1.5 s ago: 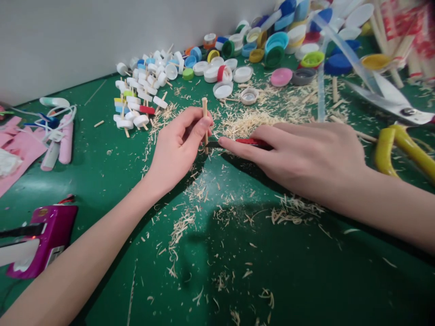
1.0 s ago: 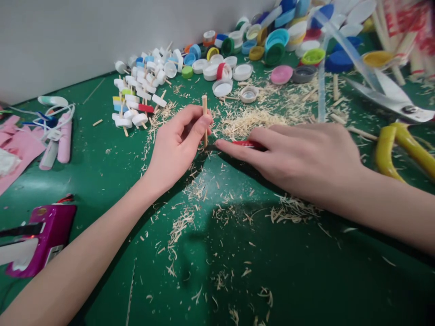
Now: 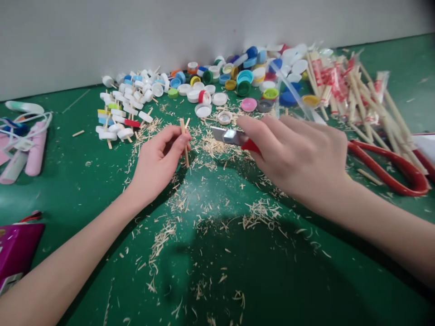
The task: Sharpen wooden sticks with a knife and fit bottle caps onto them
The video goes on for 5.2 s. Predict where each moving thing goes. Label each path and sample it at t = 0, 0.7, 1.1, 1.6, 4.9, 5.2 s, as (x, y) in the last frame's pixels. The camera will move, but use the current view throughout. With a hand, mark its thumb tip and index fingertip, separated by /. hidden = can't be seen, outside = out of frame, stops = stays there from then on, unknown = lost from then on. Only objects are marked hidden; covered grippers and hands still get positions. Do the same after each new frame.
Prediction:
short wooden stick: (185, 142) (184, 142) (184, 142) (185, 142) (189, 143) (199, 154)
red utility knife: (247, 143) (278, 131) (300, 122) (323, 154) hidden (220, 184)
left hand: (188, 134)/(190, 142) (187, 133)/(190, 139) (188, 133)/(189, 141) (189, 133)/(190, 141) (193, 137)/(193, 144) (202, 148)/(200, 156)

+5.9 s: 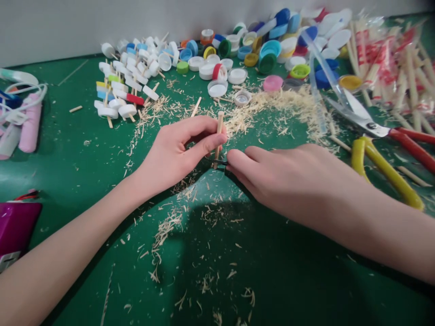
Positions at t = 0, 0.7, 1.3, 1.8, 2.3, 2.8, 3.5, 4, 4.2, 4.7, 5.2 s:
short wooden stick: (218, 139) (215, 139) (211, 133) (211, 133) (214, 131) (214, 134) (213, 130) (213, 132) (212, 131) (213, 134) (213, 135)
red utility knife: (224, 165) (226, 160) (246, 161) (218, 155) (221, 159) stops
left hand: (226, 136)/(217, 149) (222, 132)/(215, 142) (221, 126)/(219, 137) (222, 127)/(218, 138) (222, 128)/(216, 143) (223, 130)/(217, 142) (225, 127)/(217, 140) (225, 128)/(214, 140) stops
right hand: (247, 170)/(236, 166) (254, 161)/(234, 147) (248, 166)/(226, 153) (252, 162)/(224, 147) (247, 165)/(219, 151) (256, 161)/(246, 162) (255, 162)/(242, 158) (255, 157)/(239, 150) (255, 159)/(237, 153) (252, 160)/(237, 149) (252, 163)/(240, 155)

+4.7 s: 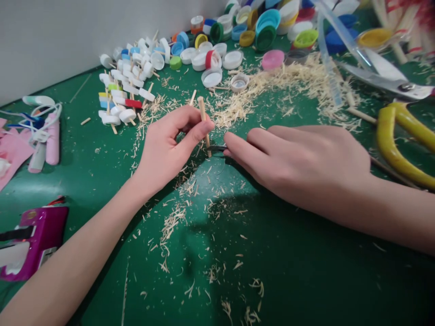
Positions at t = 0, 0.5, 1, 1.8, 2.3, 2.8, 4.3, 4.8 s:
right hand: (251, 149)/(235, 139) (253, 151)/(240, 144) (258, 148)/(238, 146) (258, 148)/(236, 142) (256, 148)/(240, 142) (254, 148)/(235, 141) (260, 147)/(233, 138) (257, 152)/(233, 147)

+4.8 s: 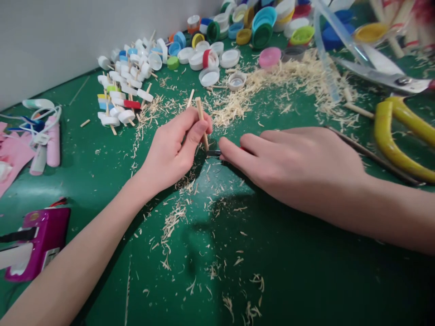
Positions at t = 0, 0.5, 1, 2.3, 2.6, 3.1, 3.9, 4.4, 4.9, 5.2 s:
left hand: (211, 120)/(211, 134) (210, 120)/(212, 133) (207, 120)/(211, 134) (211, 124)/(213, 137) (215, 126)/(212, 138) (210, 124)/(211, 137) (208, 124)/(208, 136) (203, 123)/(206, 140) (206, 125)/(208, 140) (208, 124)/(208, 140)
right hand: (256, 149)/(232, 144) (255, 147)/(235, 141) (254, 146)/(232, 137) (256, 140)/(234, 141) (267, 147)/(242, 148) (250, 147)/(244, 148) (265, 135)/(233, 136) (252, 138)/(221, 137) (253, 143)/(224, 142) (259, 142)/(230, 146)

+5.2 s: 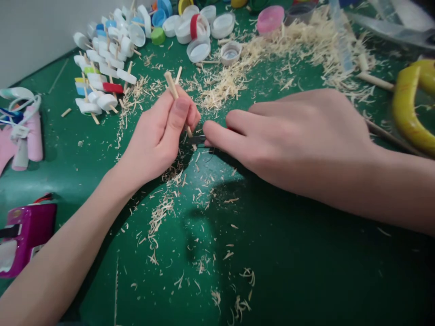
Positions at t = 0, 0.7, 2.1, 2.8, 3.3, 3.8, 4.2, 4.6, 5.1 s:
red utility knife: (201, 140) (210, 136) (229, 135) (211, 134) (236, 129) (226, 129) (229, 133) (231, 136) (233, 136)
right hand: (253, 125)/(223, 132) (243, 125)/(234, 130) (250, 125)/(227, 134) (264, 117)/(236, 127) (260, 105)/(223, 128) (252, 120)/(215, 125) (251, 127)/(220, 130) (246, 132)/(220, 128) (244, 137)/(218, 130)

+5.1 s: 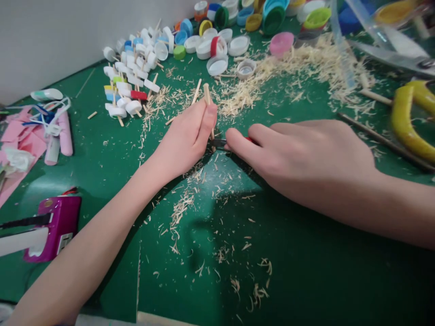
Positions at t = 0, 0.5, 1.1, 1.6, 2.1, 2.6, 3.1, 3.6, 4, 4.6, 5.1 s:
short wooden stick: (210, 116) (208, 125) (207, 125) (209, 127) (209, 125) (206, 124) (207, 125) (209, 123) (205, 127) (211, 126) (207, 127)
red utility knife: (251, 140) (229, 144) (226, 144) (224, 145) (222, 146) (243, 139) (223, 148) (223, 148) (227, 146) (224, 148) (223, 145)
left hand: (221, 108)/(213, 128) (213, 110)/(213, 133) (211, 109)/(216, 133) (216, 117)/(211, 141) (219, 121)/(209, 141) (218, 120)/(212, 138) (218, 118)/(208, 139) (218, 119)/(211, 136) (211, 116)/(208, 138) (221, 122)/(210, 143) (216, 117)/(214, 139)
right hand: (262, 142)/(236, 136) (261, 140)/(241, 133) (255, 141)/(239, 131) (261, 134)/(241, 131) (264, 128)/(241, 139) (255, 130)/(239, 137) (262, 134)/(242, 139) (261, 139)/(244, 142) (253, 142)/(249, 139) (253, 140)/(241, 137) (260, 133)/(242, 133)

